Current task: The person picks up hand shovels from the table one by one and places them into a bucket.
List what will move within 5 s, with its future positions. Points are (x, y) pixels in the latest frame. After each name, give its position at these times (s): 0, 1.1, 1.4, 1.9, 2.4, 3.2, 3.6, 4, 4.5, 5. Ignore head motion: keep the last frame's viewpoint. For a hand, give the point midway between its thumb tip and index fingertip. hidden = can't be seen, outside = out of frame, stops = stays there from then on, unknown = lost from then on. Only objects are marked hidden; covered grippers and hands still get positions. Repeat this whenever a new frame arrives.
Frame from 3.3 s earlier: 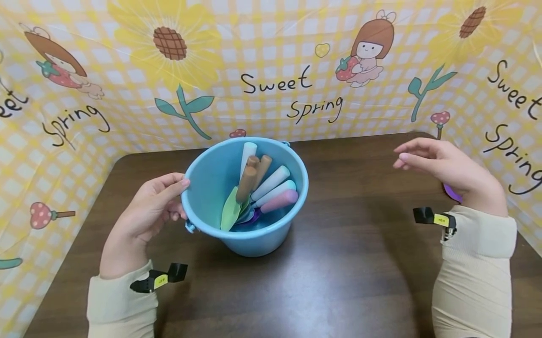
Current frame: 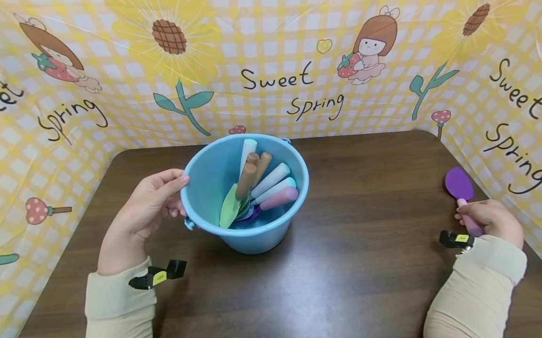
purple hand shovel with pink handle: hidden hidden (448, 182) (439, 173) (429, 161) (414, 149) (400, 146) (377, 149) (354, 154) (334, 160)

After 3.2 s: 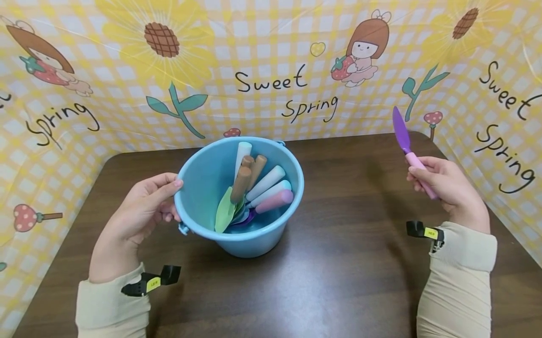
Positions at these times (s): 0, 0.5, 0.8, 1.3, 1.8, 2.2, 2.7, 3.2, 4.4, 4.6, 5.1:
purple hand shovel with pink handle: (407, 150) (393, 148) (371, 151) (349, 156) (328, 162) (315, 157) (292, 153) (276, 151) (239, 177) (239, 176) (237, 190)
right hand: (396, 167) (385, 165) (365, 170) (347, 175) (331, 181) (321, 177) (304, 171) (293, 163) (255, 177) (245, 175) (241, 185)

